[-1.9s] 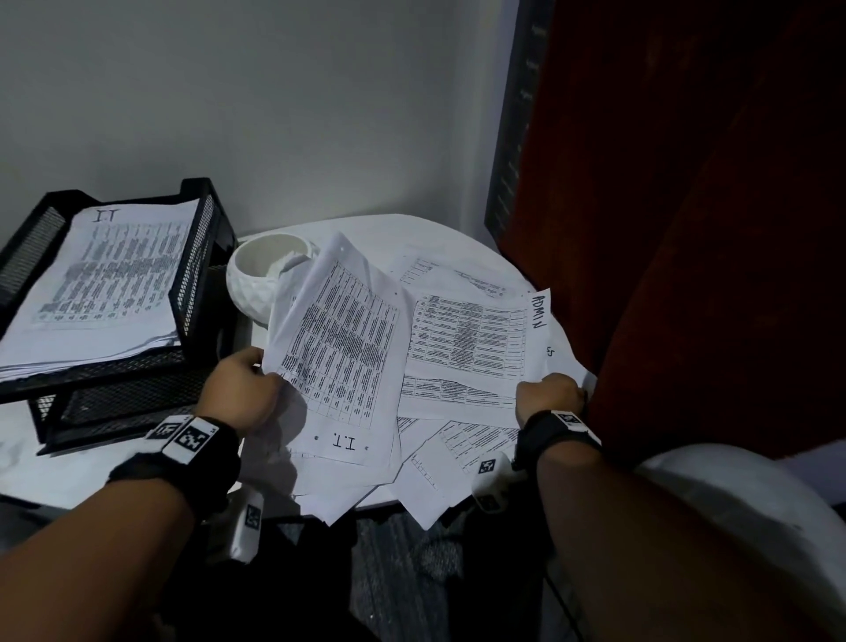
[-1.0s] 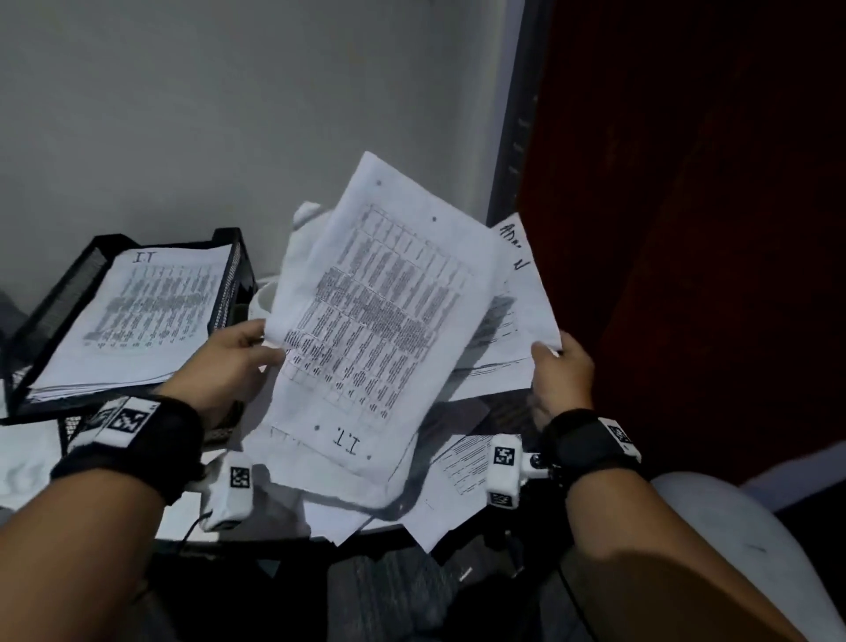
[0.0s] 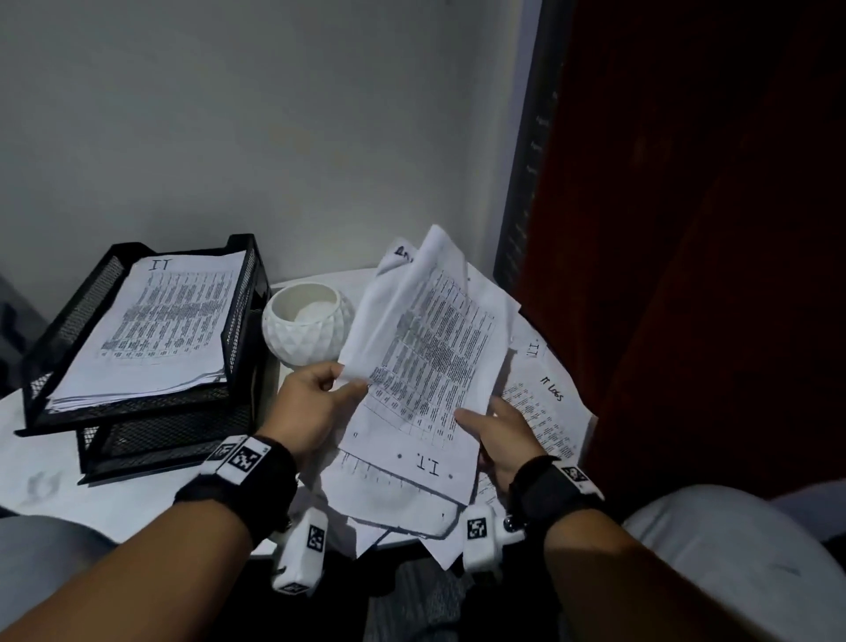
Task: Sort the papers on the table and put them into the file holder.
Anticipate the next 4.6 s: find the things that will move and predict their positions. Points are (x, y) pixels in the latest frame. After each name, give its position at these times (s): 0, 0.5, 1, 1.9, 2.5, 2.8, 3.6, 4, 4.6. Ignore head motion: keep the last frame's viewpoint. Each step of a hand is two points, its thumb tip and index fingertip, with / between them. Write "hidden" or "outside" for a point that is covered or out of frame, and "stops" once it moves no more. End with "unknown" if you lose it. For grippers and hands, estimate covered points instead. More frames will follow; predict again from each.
stack of printed papers marked I.T.: (423, 364) (436, 331) (433, 415) (396, 469) (376, 442) (411, 348) (417, 355) (404, 361) (420, 364)
printed papers marked ADMIN: (397, 258) (349, 244) (334, 430) (432, 403) stops
left hand: (367, 385)/(362, 388) (341, 351)/(346, 368) (310, 373)/(323, 376) (405, 380)/(416, 402) (367, 424)/(374, 422) (361, 362)/(368, 349) (340, 355)/(347, 324) (325, 349)/(333, 323) (345, 405)/(343, 376)
right hand: (456, 411)/(457, 402) (491, 385)/(482, 364) (508, 422)/(487, 421) (405, 380)/(434, 322) (357, 445)/(364, 416) (459, 369)/(471, 357) (476, 353)/(483, 344) (472, 373)/(465, 363) (462, 419)/(471, 394)

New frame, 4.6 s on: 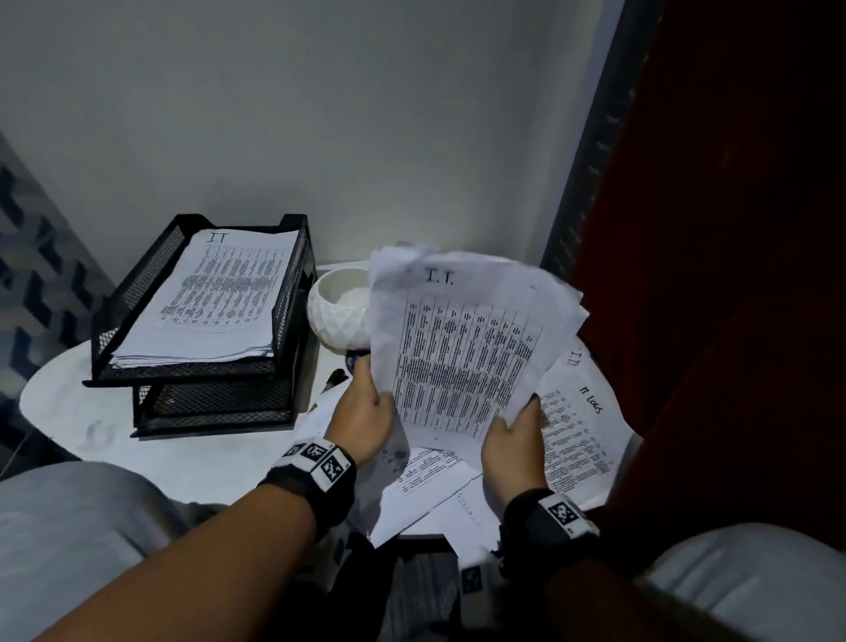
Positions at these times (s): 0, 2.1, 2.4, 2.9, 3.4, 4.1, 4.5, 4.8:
stack of printed papers marked I.T.: (460, 360) (243, 286) (219, 294) stops
printed papers marked ADMIN: (487, 402) (487, 402) (487, 402) (447, 416) (449, 418) (426, 381) (394, 353) (390, 326)
printed paper marked HR: (496, 353) (496, 353) (496, 353) (496, 353) (496, 353) (493, 353) (498, 344) (504, 332)
printed papers marked IT LOGS: (571, 437) (571, 437) (571, 437) (571, 437) (571, 437) (571, 437) (553, 444) (557, 446)
left hand: (385, 393)/(386, 364) (198, 251)/(180, 223) (350, 291)/(351, 271) (402, 422)/(373, 376) (394, 407)/(368, 367) (361, 367)/(364, 365) (333, 344)/(331, 332) (322, 327)/(326, 321)
right hand: (501, 421)/(512, 397) (514, 437)/(515, 435) (527, 443)/(526, 431) (501, 441)/(502, 431) (495, 444)/(493, 437) (514, 450)/(511, 436) (496, 439)/(495, 439) (500, 420)/(496, 448)

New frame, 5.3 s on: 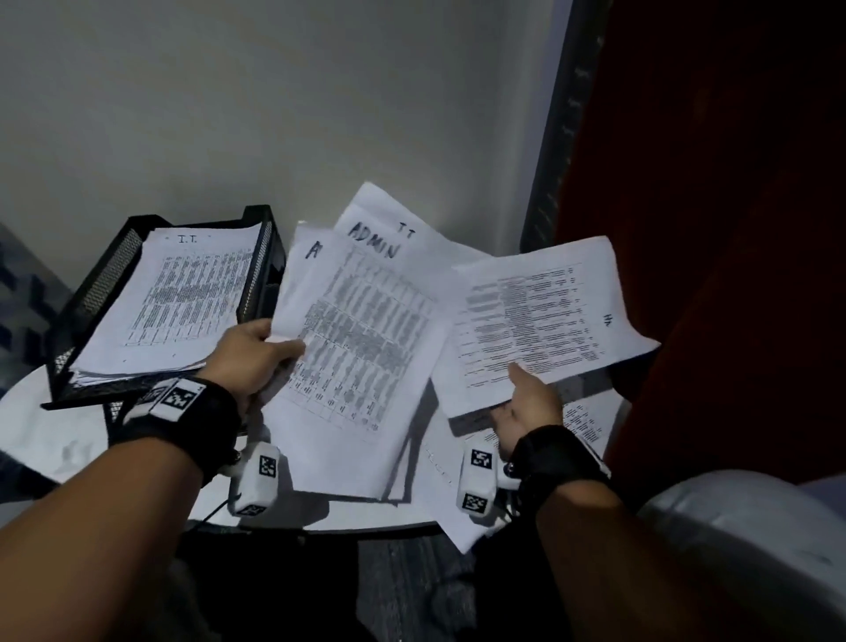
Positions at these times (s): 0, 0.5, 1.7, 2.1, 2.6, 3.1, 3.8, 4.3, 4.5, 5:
printed papers marked ADMIN: (364, 344) (364, 323) (400, 299) (407, 301) (416, 246) hidden hidden hidden hidden hidden
printed paper marked HR: (529, 324) (460, 361) (466, 343) (466, 362) (456, 358) (382, 394) (284, 446) (214, 431) (184, 429) (206, 427)
left hand: (304, 350)/(304, 341) (340, 364)/(339, 343) (396, 342)/(392, 306) (376, 347)/(380, 328) (383, 412)/(385, 388) (300, 428)/(306, 420) (174, 499)/(175, 504) (95, 489)/(92, 491) (84, 479)/(81, 480) (136, 418)/(127, 444)
right hand: (500, 367)/(502, 371) (462, 397)/(473, 403) (492, 360)/(513, 337) (519, 379)/(533, 349) (498, 418)/(514, 372) (436, 430)/(425, 390) (478, 470)/(488, 433) (483, 469)/(495, 471) (478, 466)/(481, 470) (484, 468)/(483, 455)

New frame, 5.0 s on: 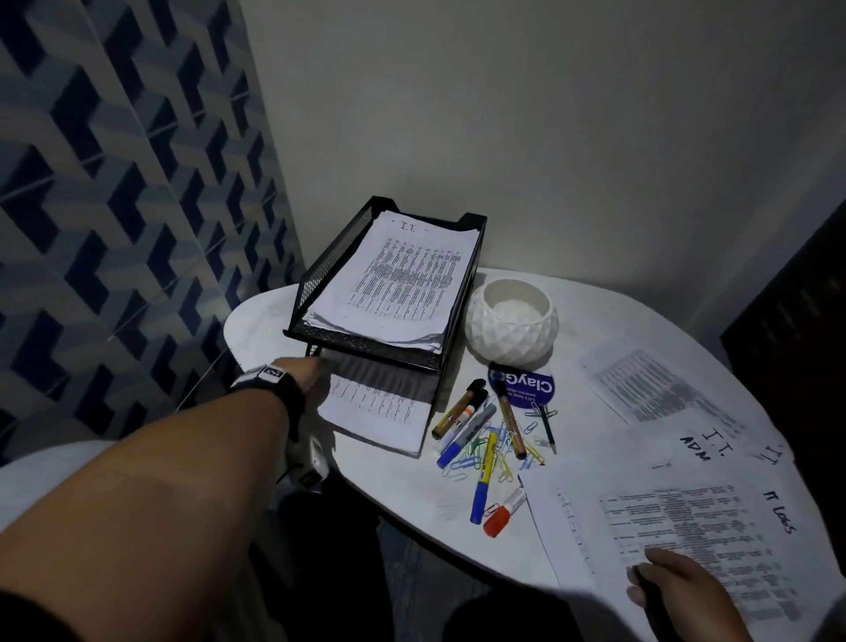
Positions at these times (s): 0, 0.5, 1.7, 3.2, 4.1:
printed paper marked HR: (377, 397) (381, 376) (357, 368) stops
printed papers marked IT LOGS: (694, 545) (694, 545) (674, 536) (634, 359) (574, 352)
printed sheet marked I.T.: (650, 390) (650, 390) (650, 390) (650, 390) (644, 469)
left hand: (331, 366)/(315, 383) (336, 366)/(337, 367) (627, 492)/(614, 436) (573, 335)/(580, 342) (523, 333)/(526, 338)
right hand: (635, 574)/(638, 559) (637, 582)/(637, 565) (743, 570)/(748, 567) (715, 497)/(730, 486) (720, 566)/(741, 569)

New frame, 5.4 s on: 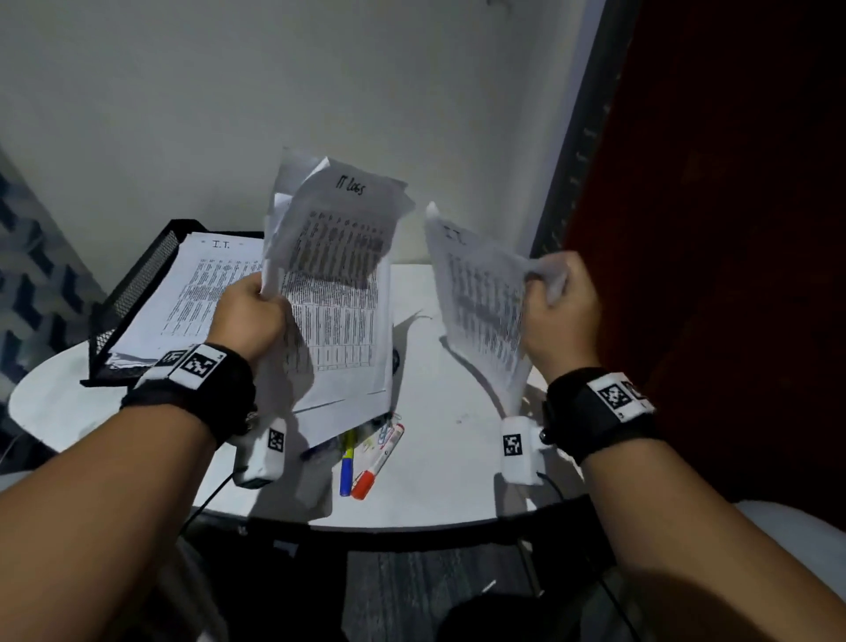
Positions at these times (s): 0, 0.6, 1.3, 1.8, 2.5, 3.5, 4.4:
printed papers marked IT LOGS: (330, 294) (479, 222) (513, 231) hidden hidden hidden hidden
printed sheet marked I.T.: (486, 304) (436, 385) (518, 328) (509, 349) (463, 350) (248, 400) (213, 401)
left hand: (279, 298)/(290, 296) (387, 318)/(397, 332) (448, 323)/(452, 318) (434, 338)/(434, 319) (397, 376)/(407, 353) (188, 433)/(185, 442) (133, 417)/(132, 403)
right hand: (536, 278)/(533, 274) (539, 293)/(543, 277) (553, 345)/(567, 319) (538, 373)/(542, 351) (513, 390)/(503, 371) (493, 460)/(497, 442) (497, 465)/(491, 453)

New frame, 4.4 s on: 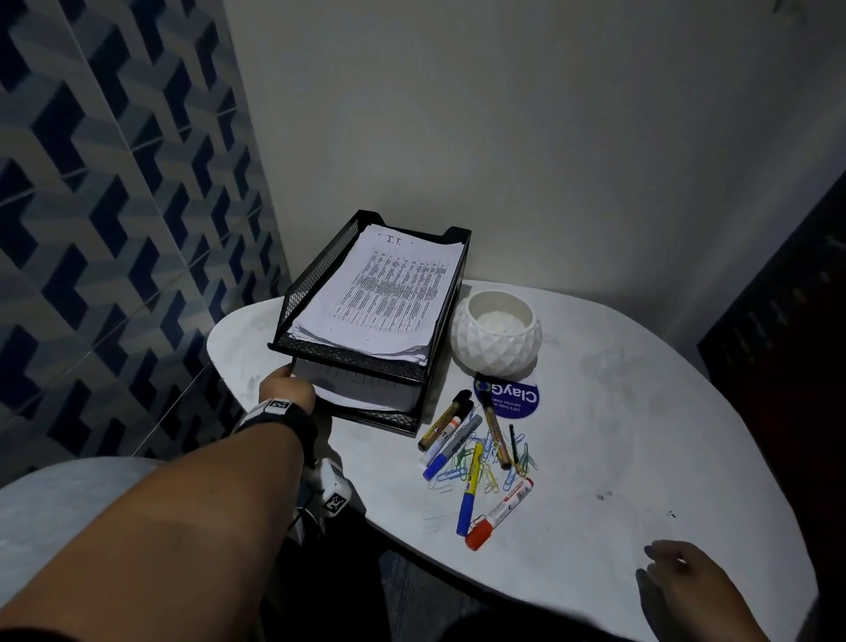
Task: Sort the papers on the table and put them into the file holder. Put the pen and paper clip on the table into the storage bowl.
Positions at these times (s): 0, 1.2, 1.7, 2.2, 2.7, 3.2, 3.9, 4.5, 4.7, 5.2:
white faceted ceramic bowl: (496, 331) (496, 331) (496, 331) (504, 331) (511, 333) (614, 427) (631, 525) (601, 507) (592, 509) (593, 504)
yellow-blue and red-white markers: (481, 498) (481, 498) (481, 498) (481, 498) (481, 498) (481, 498) (512, 496) (491, 438) (528, 379) (611, 472)
left hand: (295, 385)/(295, 371) (320, 386)/(323, 383) (420, 415)/(416, 427) (511, 340)/(500, 315) (503, 363)/(499, 351) (578, 468)/(590, 443) (524, 532)/(504, 462) (504, 452)/(489, 421) (535, 399)/(538, 369) (591, 427)/(606, 394)
right hand: (647, 575)/(642, 557) (645, 576)/(641, 559) (630, 584)/(624, 569) (614, 560)/(611, 546) (608, 514)/(605, 493) (633, 512)/(656, 482) (662, 586)/(686, 559) (636, 564)/(655, 540) (625, 572)/(645, 544) (616, 566)/(639, 541)

